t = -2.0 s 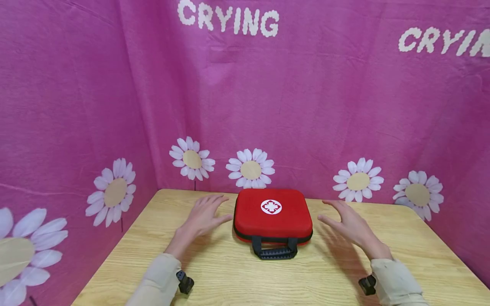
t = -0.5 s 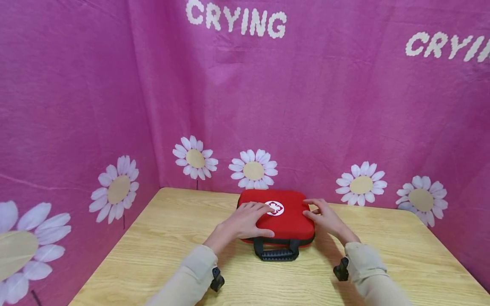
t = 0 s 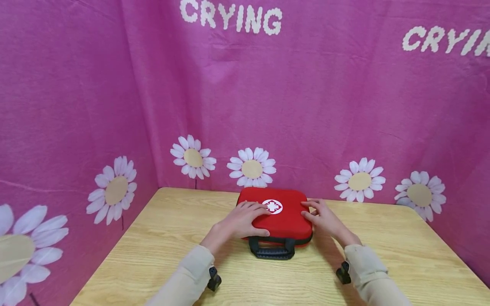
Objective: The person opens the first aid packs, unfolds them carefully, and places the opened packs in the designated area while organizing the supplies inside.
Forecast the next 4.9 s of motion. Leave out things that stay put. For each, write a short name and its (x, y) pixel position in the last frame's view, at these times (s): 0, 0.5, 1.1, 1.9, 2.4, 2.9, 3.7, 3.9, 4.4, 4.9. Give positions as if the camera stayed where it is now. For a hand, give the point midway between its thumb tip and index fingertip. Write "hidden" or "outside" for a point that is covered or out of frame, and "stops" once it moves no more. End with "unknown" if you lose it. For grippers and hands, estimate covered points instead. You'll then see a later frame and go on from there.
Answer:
left hand: (272, 221) (267, 221) (263, 221) (280, 227) (275, 227) (269, 226) (270, 223) (276, 226) stops
right hand: (302, 206) (302, 211) (300, 215) (299, 203) (299, 207) (298, 210) (298, 214) (298, 214) (304, 210) (311, 216)

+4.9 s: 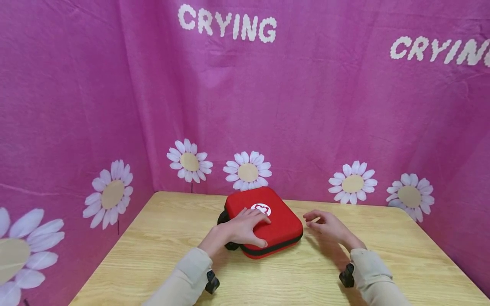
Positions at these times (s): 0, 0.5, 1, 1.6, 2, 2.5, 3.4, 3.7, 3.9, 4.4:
right hand: (306, 218) (305, 224) (300, 225) (304, 225) (306, 227) (308, 231) (310, 234) stops

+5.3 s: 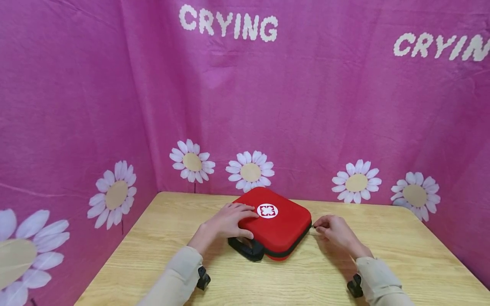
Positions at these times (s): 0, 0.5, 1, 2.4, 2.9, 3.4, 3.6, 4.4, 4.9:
right hand: (316, 225) (314, 229) (311, 234) (317, 229) (317, 234) (316, 238) (315, 240) (306, 246) (310, 238)

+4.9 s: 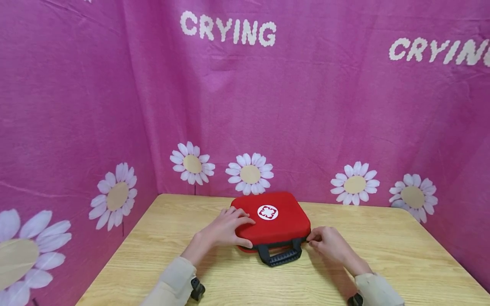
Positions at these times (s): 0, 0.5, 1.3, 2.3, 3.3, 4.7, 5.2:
left hand: (256, 230) (252, 227) (254, 228) (260, 228) (259, 234) (266, 235) (265, 235)
right hand: (309, 239) (310, 229) (308, 231) (299, 238) (307, 232) (309, 244) (309, 246)

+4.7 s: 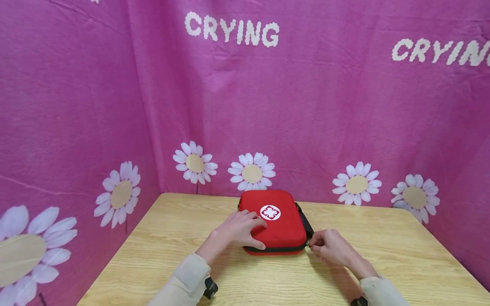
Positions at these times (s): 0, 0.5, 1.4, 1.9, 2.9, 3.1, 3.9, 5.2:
left hand: (268, 234) (267, 234) (256, 228) (257, 228) (266, 227) (267, 228) (268, 229) (264, 227)
right hand: (311, 243) (311, 245) (313, 229) (312, 231) (303, 242) (303, 244) (309, 238) (310, 234)

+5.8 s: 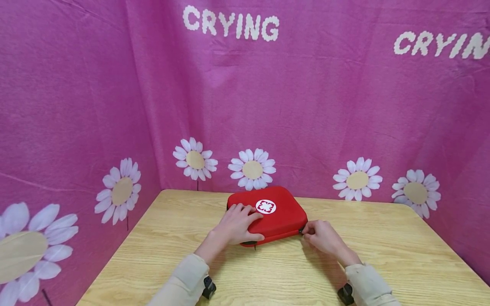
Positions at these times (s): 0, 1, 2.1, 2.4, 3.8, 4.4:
right hand: (306, 233) (297, 215) (291, 219) (291, 215) (265, 218) (253, 224)

